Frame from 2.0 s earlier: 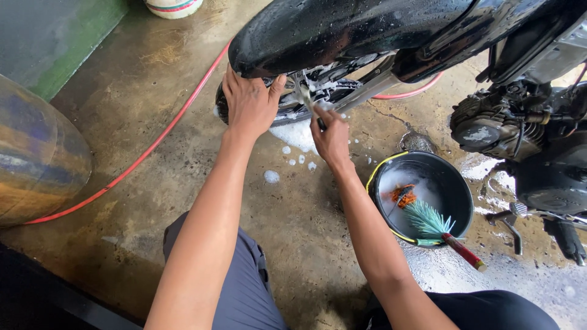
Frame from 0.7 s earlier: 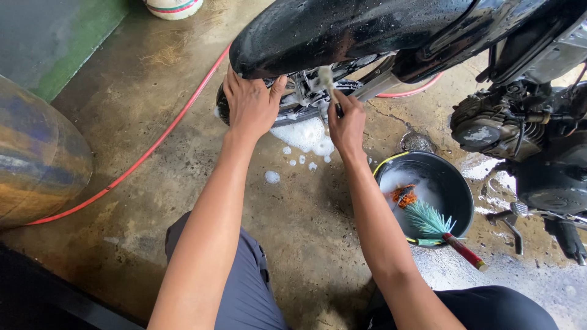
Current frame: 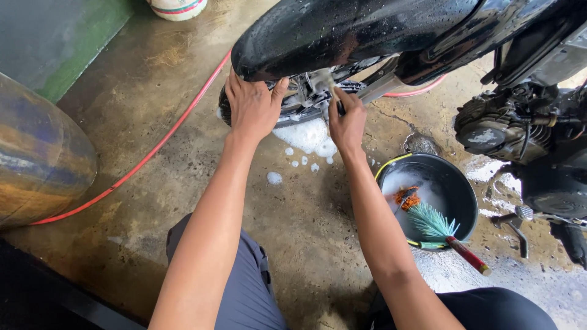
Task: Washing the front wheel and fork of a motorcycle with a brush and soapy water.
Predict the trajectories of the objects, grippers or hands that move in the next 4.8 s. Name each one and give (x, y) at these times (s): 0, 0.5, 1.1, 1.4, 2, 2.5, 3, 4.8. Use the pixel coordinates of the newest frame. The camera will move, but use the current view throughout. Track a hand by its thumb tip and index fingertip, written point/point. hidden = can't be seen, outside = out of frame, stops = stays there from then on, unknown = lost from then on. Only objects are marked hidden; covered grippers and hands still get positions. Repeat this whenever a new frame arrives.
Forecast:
small wooden paintbrush with black handle tip: (334, 94) (329, 98) (330, 100) (334, 102) (339, 97) (339, 99) (307, 186) hidden
motorcycle front wheel: (306, 92) (306, 92) (309, 90) (307, 88) (306, 89) (249, 237) stops
left hand: (283, 78)/(254, 55) (286, 80)/(254, 55) (267, 94)/(236, 60) (305, 76)/(277, 53) (301, 84)/(280, 53) (312, 100)/(288, 55) (291, 207)/(284, 165) unknown
right hand: (331, 102)/(331, 90) (328, 105)/(326, 94) (330, 113)/(331, 100) (333, 110)/(334, 99) (342, 107)/(340, 93) (341, 108)/(340, 97) (301, 195)/(302, 193) unknown

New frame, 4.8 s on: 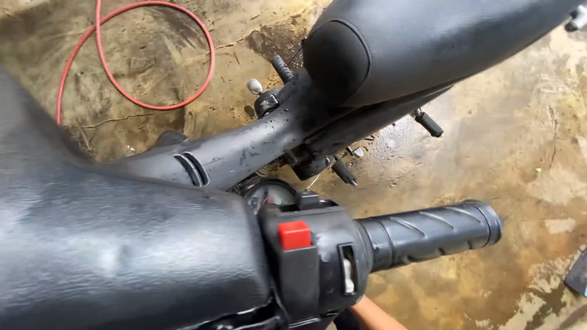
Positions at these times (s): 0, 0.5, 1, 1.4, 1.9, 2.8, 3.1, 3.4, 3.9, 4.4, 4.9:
small wooden paintbrush with black handle tip: hidden hidden hidden hidden (305, 270) (319, 227) (337, 232) (342, 198) (296, 180) (297, 182) (298, 184)

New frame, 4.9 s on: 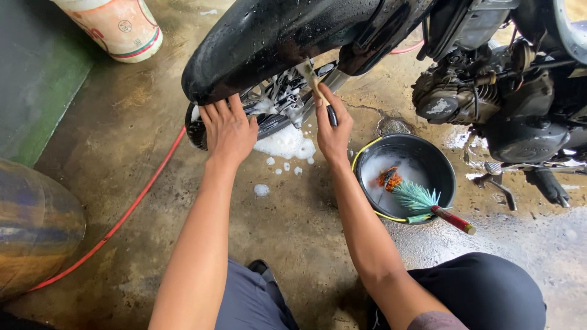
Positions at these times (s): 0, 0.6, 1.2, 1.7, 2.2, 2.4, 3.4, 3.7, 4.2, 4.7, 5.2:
small wooden paintbrush with black handle tip: (318, 92) (312, 94) (314, 92) (310, 94) (306, 98) (305, 97) (308, 99) (307, 98) (302, 103) (299, 105) (298, 103)
right hand: (316, 101)/(318, 84) (314, 102)/(317, 85) (313, 103)/(316, 86) (309, 104)/(310, 87) (307, 107)/(306, 91) (306, 108)/(305, 91) (308, 119)/(314, 101) (306, 115)/(311, 97) (301, 118)/(302, 102) stops

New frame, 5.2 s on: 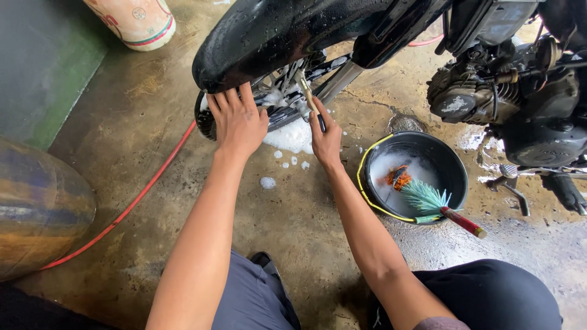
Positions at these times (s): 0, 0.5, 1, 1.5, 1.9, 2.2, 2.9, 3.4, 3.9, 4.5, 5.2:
small wooden paintbrush with black handle tip: (309, 98) (316, 99) (313, 97) (305, 99) (303, 103) (307, 98) (308, 96) (302, 102) (318, 89) (297, 89) (287, 81)
left hand: (261, 112)/(241, 70) (261, 112)/(241, 70) (260, 113)/(240, 71) (261, 113)/(241, 72) (262, 113)/(241, 71) (262, 113)/(243, 71) (263, 113)/(243, 71) (263, 112)/(243, 70) (262, 114)/(243, 71) (263, 115)/(246, 73) (264, 114)/(256, 70)
right hand: (311, 115)/(312, 99) (318, 110)/(319, 95) (319, 109)/(317, 98) (306, 111)/(306, 97) (304, 113)/(303, 101) (305, 115)/(306, 101) (308, 109)/(307, 95) (306, 111)/(305, 99) (315, 98)/(315, 83) (300, 107)/(299, 94) (279, 82)/(285, 81)

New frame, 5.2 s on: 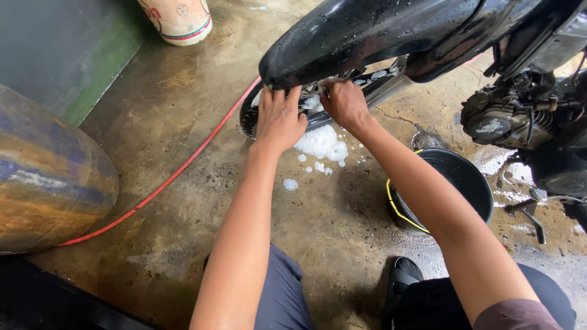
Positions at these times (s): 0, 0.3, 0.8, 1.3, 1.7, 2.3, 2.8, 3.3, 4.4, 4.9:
small wooden paintbrush with black handle tip: (326, 90) (324, 82) (324, 88) (332, 94) (329, 96) (343, 89) (346, 79) stops
left hand: (303, 118)/(302, 75) (299, 116)/(299, 75) (298, 114)/(293, 75) (291, 103)/(261, 76) (288, 103)/(257, 81) (327, 75)/(304, 56) (307, 102)/(299, 74) (304, 104)/(297, 74) stops
right hand: (318, 89)/(323, 90) (317, 84)/(326, 94) (319, 92)/(331, 98) (325, 97)/(327, 98) (325, 99)/(326, 101) (335, 89)/(337, 93) (338, 84)/(338, 86) (336, 89)/(337, 89) stops

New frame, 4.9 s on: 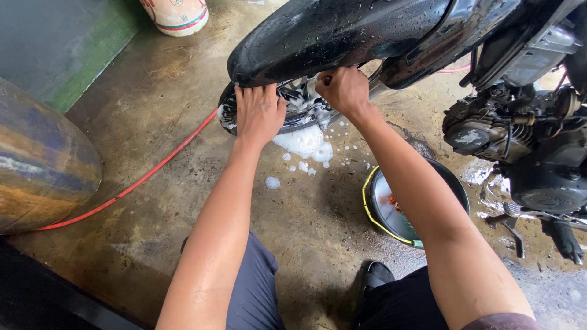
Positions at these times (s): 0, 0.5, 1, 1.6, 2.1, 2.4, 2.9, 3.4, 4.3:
small wooden paintbrush with black handle tip: (325, 82) (338, 88) (334, 99) (334, 100) (329, 108) (327, 111) (329, 112) (330, 108) (314, 113)
right hand: (319, 88)/(322, 90) (332, 95)/(327, 93) (331, 106)/(322, 102) (332, 109)/(327, 106) (327, 114)/(323, 112) (326, 116)/(318, 116) (332, 122)/(324, 120) (331, 119)/(323, 117) (324, 130)/(315, 129)

